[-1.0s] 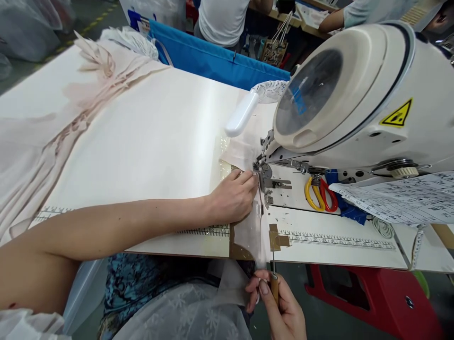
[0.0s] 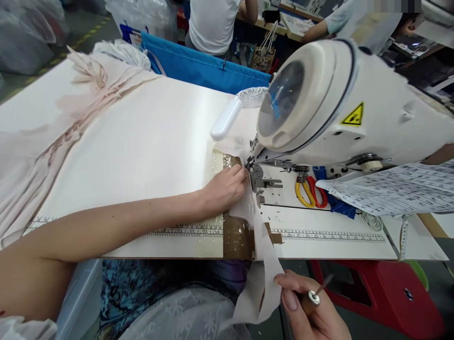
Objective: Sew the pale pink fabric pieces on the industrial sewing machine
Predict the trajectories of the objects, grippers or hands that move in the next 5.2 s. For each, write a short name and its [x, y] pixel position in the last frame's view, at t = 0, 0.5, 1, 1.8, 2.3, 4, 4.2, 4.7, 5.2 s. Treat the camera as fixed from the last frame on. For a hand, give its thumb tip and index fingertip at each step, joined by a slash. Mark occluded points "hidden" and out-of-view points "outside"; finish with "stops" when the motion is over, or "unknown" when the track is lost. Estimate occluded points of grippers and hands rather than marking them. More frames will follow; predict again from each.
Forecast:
wooden-handled awl: [272, 248] [275, 233] [260, 204] [261, 203] [259, 197] [275, 294] [279, 276] [273, 263] [276, 248]
pale pink fabric piece: [258, 231] [251, 216] [246, 202] [246, 201] [247, 201] [254, 225] [256, 226] [255, 222] [255, 218]
left hand: [243, 184]/[243, 183] [249, 173]/[245, 177] [253, 173]/[248, 177] [253, 173]/[247, 176] [249, 173]/[247, 174] [241, 190]/[250, 185] [241, 187]/[250, 182] [239, 187]/[250, 181] [241, 181]/[250, 182]

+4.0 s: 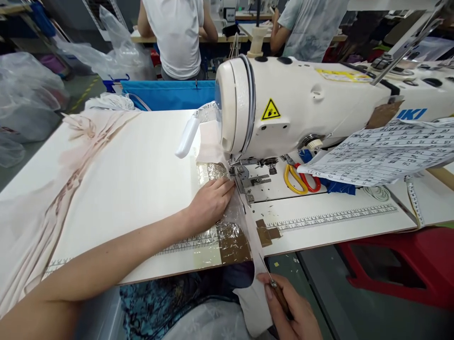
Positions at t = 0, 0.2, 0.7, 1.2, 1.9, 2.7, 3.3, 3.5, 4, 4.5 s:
wooden-handled awl: [278, 293] [280, 273] [270, 260] [269, 244] [260, 223] [253, 212] [249, 232] [251, 209] [247, 202] [245, 199]
pale pink fabric piece: [246, 227] [248, 227] [246, 223] [244, 220] [241, 213] [235, 215] [229, 222] [230, 209] stops
left hand: [227, 196]/[237, 188] [226, 193]/[236, 185] [225, 193]/[235, 185] [225, 187]/[236, 186] [223, 185]/[234, 183] [225, 189]/[231, 181] [232, 176]/[229, 181] stops
right hand: [267, 288]/[256, 276] [268, 275]/[257, 270] [260, 262]/[250, 252] [260, 244]/[252, 239] [253, 224]/[245, 221] [248, 212]/[242, 207] [242, 228]/[236, 215] [251, 210]/[247, 200] [249, 204]/[244, 196] [247, 203]/[242, 195]

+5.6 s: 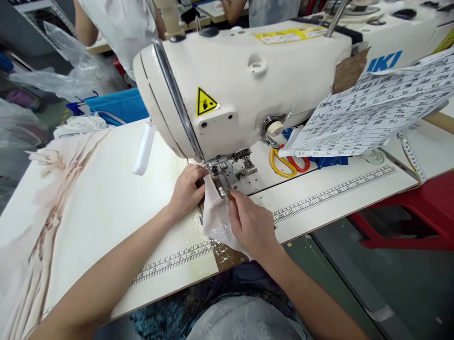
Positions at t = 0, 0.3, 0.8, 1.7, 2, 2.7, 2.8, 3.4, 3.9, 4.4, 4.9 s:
wooden-handled awl: [229, 196] [236, 211] [261, 261] [255, 248] [253, 243] [246, 235] [244, 232] [234, 226] [240, 231] [265, 228] [266, 228]
pale pink fabric piece: [216, 208] [218, 213] [228, 231] [227, 228] [228, 227] [227, 221] [226, 220] [216, 213] [218, 206] [205, 183] [201, 180]
left hand: [211, 177]/[210, 182] [210, 183]/[217, 184] [219, 200]/[221, 187] [218, 202]/[221, 186] [220, 204]/[222, 187] [222, 210]/[224, 191] [221, 210]/[223, 191] [208, 196]/[215, 181] [220, 207]/[222, 191] [221, 211]/[223, 192] [224, 212]/[224, 193]
right hand: [232, 200]/[228, 193] [238, 216]/[235, 205] [260, 264]/[249, 252] [257, 253]/[246, 239] [255, 250]/[244, 236] [248, 239]/[237, 227] [246, 237]/[235, 225] [235, 229]/[228, 221] [240, 235]/[234, 225] [260, 231]/[255, 223] [261, 231]/[255, 222]

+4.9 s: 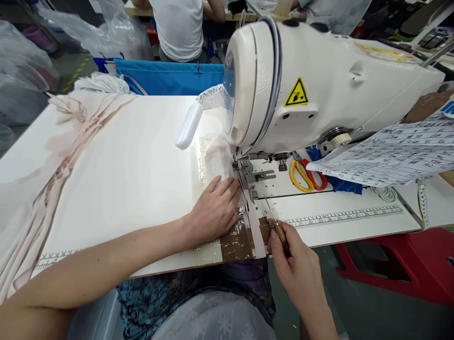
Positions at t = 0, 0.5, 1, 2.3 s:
wooden-handled awl: [279, 232] [280, 232] [274, 226] [274, 222]
pale pink fabric piece: [223, 170] [220, 166] [218, 156] [217, 146]
left hand: [239, 207]/[241, 188] [239, 207]/[241, 188] [235, 196]/[238, 180] [226, 181]/[233, 173]
right hand: [275, 233]/[267, 224] [274, 233]/[268, 223] [264, 223]/[259, 211] [268, 226]/[262, 207]

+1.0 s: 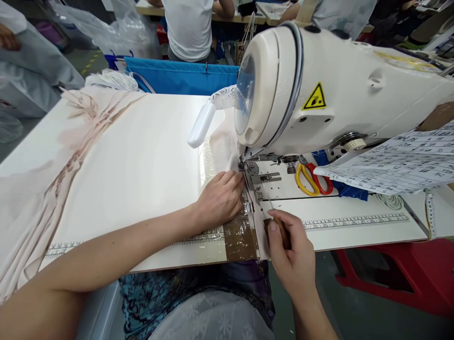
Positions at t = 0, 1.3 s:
pale pink fabric piece: [226, 156] [225, 146]
left hand: [241, 196]/[244, 181] [233, 181]/[239, 174]

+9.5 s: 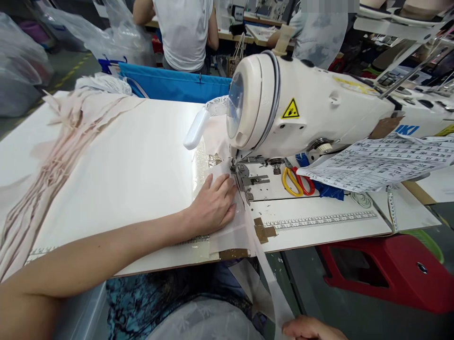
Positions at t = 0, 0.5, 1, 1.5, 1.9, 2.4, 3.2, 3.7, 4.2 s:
wooden-handled awl: hidden hidden [289, 285] [273, 261] [266, 266] [268, 271] [264, 268] [275, 288] [274, 288]
pale pink fabric piece: [241, 227] [242, 217] [243, 216] [240, 212] [240, 215] [240, 217] [240, 219] [242, 222] [235, 220]
left hand: [235, 203]/[237, 188] [237, 204]/[236, 188] [238, 203]/[235, 188] [228, 189]/[233, 184] [227, 193]/[229, 186] [228, 189]/[230, 179] [235, 201]/[236, 190] [234, 195]/[233, 185] [233, 175]/[230, 180]

